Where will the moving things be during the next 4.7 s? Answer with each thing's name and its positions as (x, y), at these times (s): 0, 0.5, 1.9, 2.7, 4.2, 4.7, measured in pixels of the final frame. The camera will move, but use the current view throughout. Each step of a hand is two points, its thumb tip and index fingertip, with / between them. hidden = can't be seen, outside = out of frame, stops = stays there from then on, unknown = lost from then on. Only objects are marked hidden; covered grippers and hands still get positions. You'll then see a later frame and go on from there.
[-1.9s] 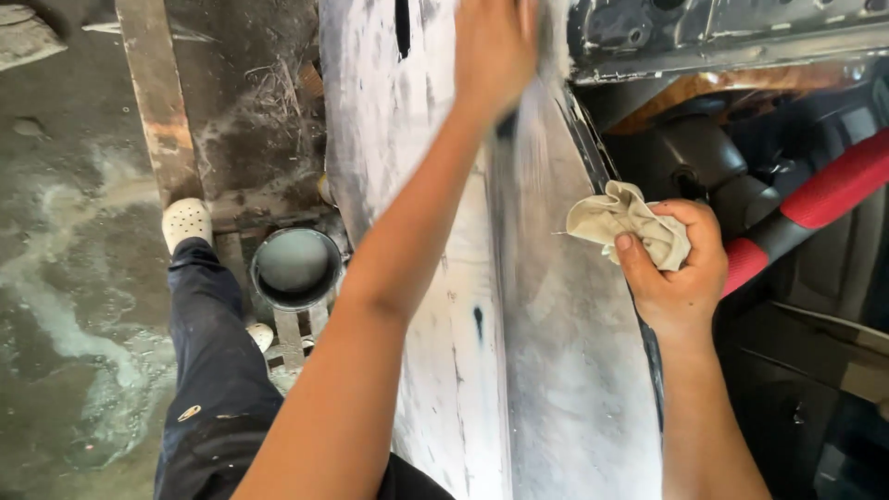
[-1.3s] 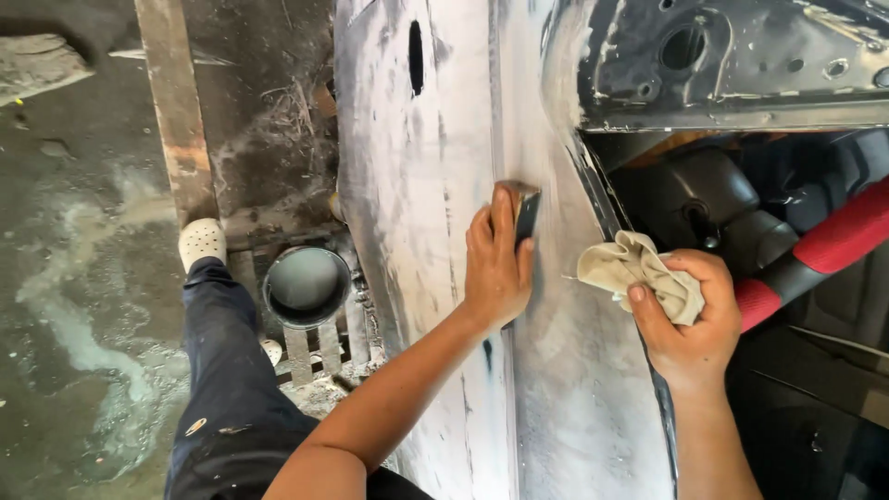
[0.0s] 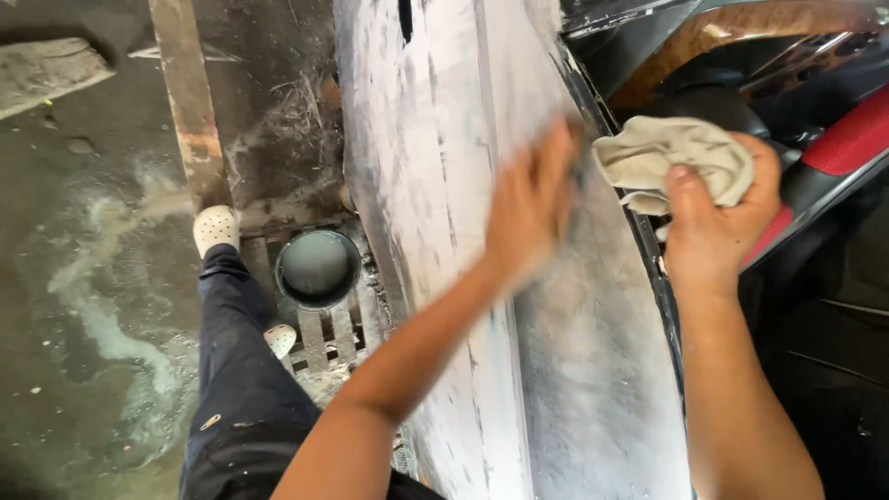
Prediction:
wooden sanding block with dark sandpaper: (567, 181) (606, 253) (538, 76) (531, 88) outside outside
crumpled beige rag: (672, 161) (678, 175) (659, 170) (653, 168) (639, 161) (634, 121)
left hand: (572, 188)/(569, 129) (604, 246)/(600, 197) (538, 83)/(520, 18) (530, 81)/(507, 10) outside outside
right hand: (676, 164)/(714, 142) (682, 183)/(716, 168) (653, 174)/(683, 151) (650, 179)/(682, 146) (628, 185)/(664, 140) (616, 137)/(641, 92)

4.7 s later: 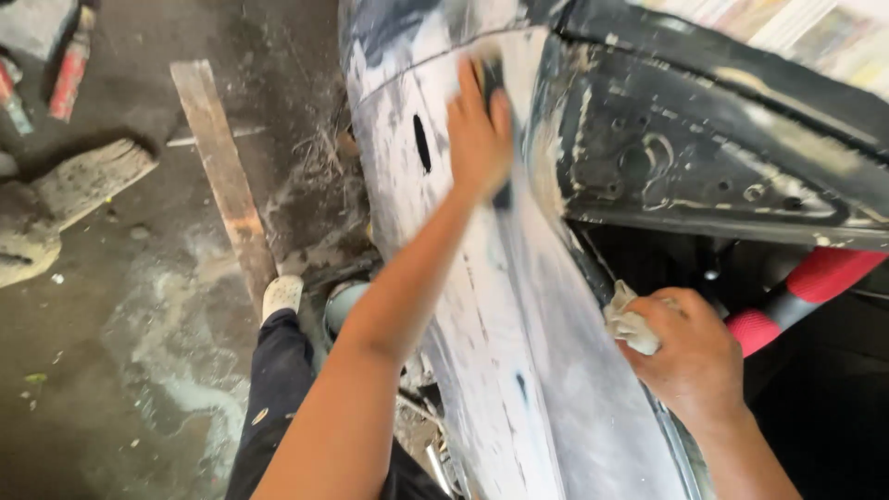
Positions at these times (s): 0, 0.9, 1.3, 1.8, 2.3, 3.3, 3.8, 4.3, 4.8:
wooden sanding block with dark sandpaper: (495, 111) (499, 102) (488, 105) (499, 186) (518, 256) (559, 311) (532, 258) (517, 251) (538, 299)
crumpled beige rag: (631, 321) (662, 403) (654, 406) (653, 410) (647, 416) (636, 405) (636, 406) (631, 409) (642, 411)
left hand: (502, 97)/(460, 59) (504, 89)/(475, 57) (494, 83)/(467, 53) (503, 187)/(469, 146) (505, 171)/(475, 130) (558, 308)/(545, 279) (540, 259)/(512, 228) (528, 228)/(510, 211) (562, 245)/(555, 230)
right hand: (618, 329)/(634, 300) (647, 402)/(671, 391) (639, 408)/(659, 407) (641, 400)/(658, 401) (632, 409)/(650, 409) (628, 407)/(633, 404) (629, 412)/(632, 409) (626, 414)/(626, 410) (632, 413)/(639, 411)

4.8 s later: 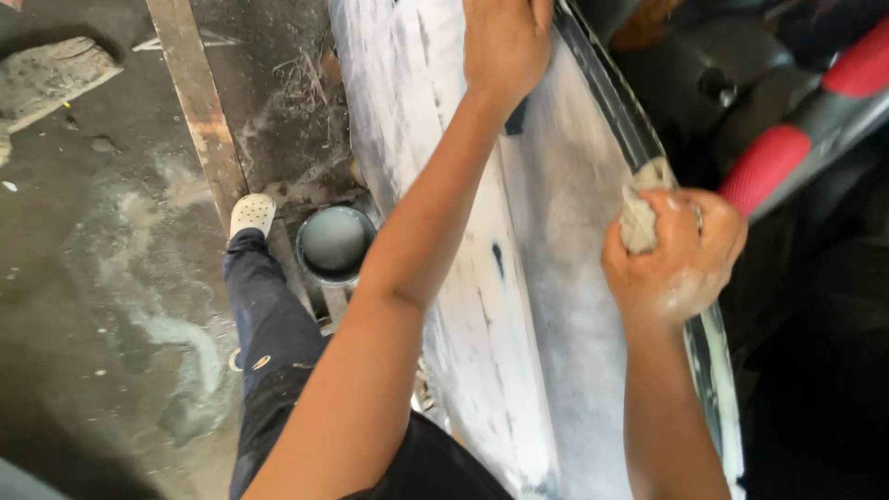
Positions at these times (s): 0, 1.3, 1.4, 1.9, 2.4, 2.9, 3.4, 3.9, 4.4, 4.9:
wooden sanding block with dark sandpaper: (520, 97) (567, 203) (594, 247) (642, 268) (666, 315) (632, 305) (599, 232) (600, 215) (590, 165) (575, 179)
crumpled beige rag: (643, 208) (730, 399) (721, 413) (705, 396) (706, 393) (711, 398) stops
left hand: (551, 7)/outside (607, 161)/(597, 136) (622, 182)/(613, 170) (647, 265)/(652, 234) (653, 312)/(690, 299) (631, 253)/(633, 215) (605, 246)/(609, 213) (622, 230)/(633, 196) (620, 184)/(614, 148) (648, 220)/(649, 199)
right hand: (631, 220)/(639, 203) (713, 388)/(740, 394) (705, 401)/(728, 410) (701, 388)/(717, 392) (698, 387)/(715, 389) (703, 390)/(720, 392) (705, 387)/(717, 388) (708, 393)/(719, 395) (700, 390)/(714, 392) (709, 396)/(719, 393)

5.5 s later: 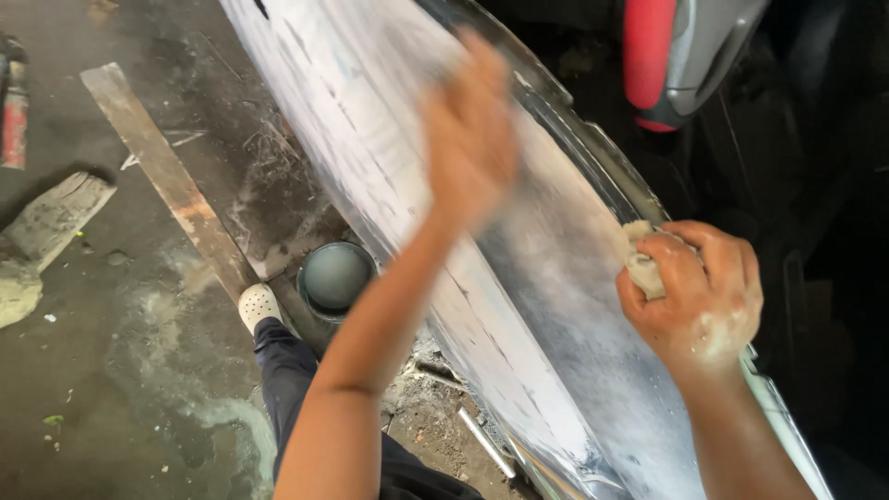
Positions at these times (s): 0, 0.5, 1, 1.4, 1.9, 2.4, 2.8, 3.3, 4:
wooden sanding block with dark sandpaper: (479, 111) (508, 160) (545, 190) (423, 54) (321, 315) (304, 324) (297, 316) (300, 313) (387, 77)
crumpled beige rag: (643, 260) (655, 268) (659, 269) (648, 260) (399, 319) (343, 285) (344, 279) (334, 285) outside
left hand: (461, 81)/(443, 44) (529, 142)/(520, 159) outside (425, 53)/outside (295, 290)/(291, 284) (287, 302)/(295, 302) (287, 296)/(282, 294) (301, 296)/(292, 290) (350, 40)/(367, 17)
right hand: (643, 257)/(648, 251) (651, 266)/(655, 252) (650, 269)/(658, 257) (646, 259)/(653, 245) (420, 308)/(415, 298) (350, 290)/(363, 287) (321, 295)/(333, 268) (345, 279)/(338, 275) (390, 5)/outside

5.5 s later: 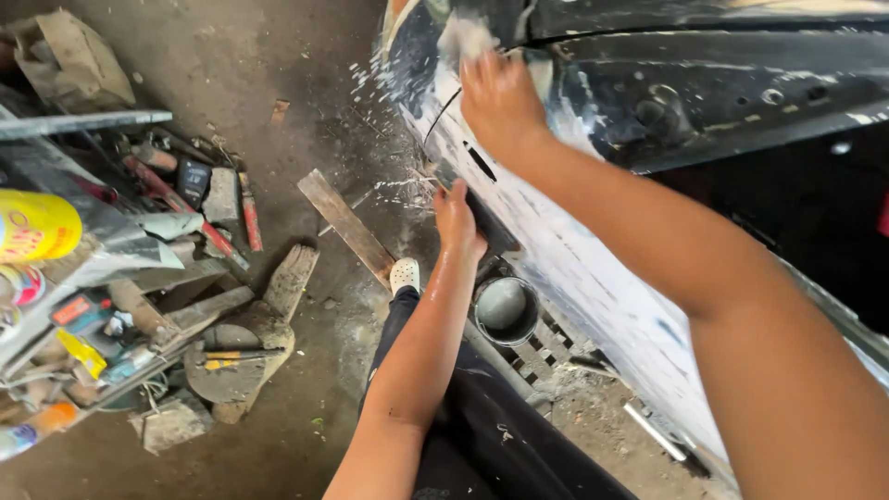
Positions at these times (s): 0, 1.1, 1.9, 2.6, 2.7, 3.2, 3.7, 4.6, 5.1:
wooden sanding block with dark sandpaper: (475, 215) (728, 398) (718, 354) (724, 338) (715, 326) (690, 283) (655, 234) (712, 330) (714, 313)
crumpled beige rag: (469, 44) hidden (873, 336) (817, 306) (831, 321) (872, 337) (888, 339) (847, 311) (856, 316)
left hand: (458, 182)/(449, 181) (722, 399)/(745, 394) (824, 375)/(842, 350) (793, 296)/(839, 310) (801, 308)/(846, 324) (847, 313)/outside (841, 331)/outside (832, 331)/(885, 323) unknown
right hand: (481, 105)/(486, 97) (849, 475)/(798, 379) (740, 348)/(741, 361) (717, 316)/(720, 362) (699, 305)/(704, 336) (682, 278)/(684, 307) (661, 246)/(669, 266) (691, 304)/(689, 306) (700, 301)/(714, 316)

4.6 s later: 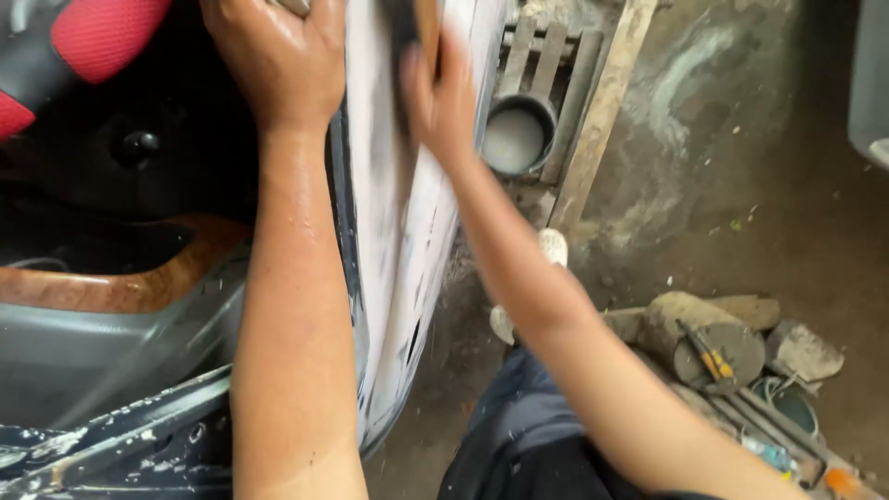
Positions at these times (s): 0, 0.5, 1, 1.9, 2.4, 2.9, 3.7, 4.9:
wooden sanding block with dark sandpaper: (417, 42) (405, 101) (380, 208) outside outside (411, 10) outside (355, 120)
crumpled beige rag: (292, 6) (291, 2) outside outside outside outside outside outside
right hand: (407, 95)/(409, 84) (403, 132)/(407, 95) (391, 200)/(390, 176) (411, 21)/(421, 5) outside (415, 25)/outside outside (375, 117)/(379, 53)

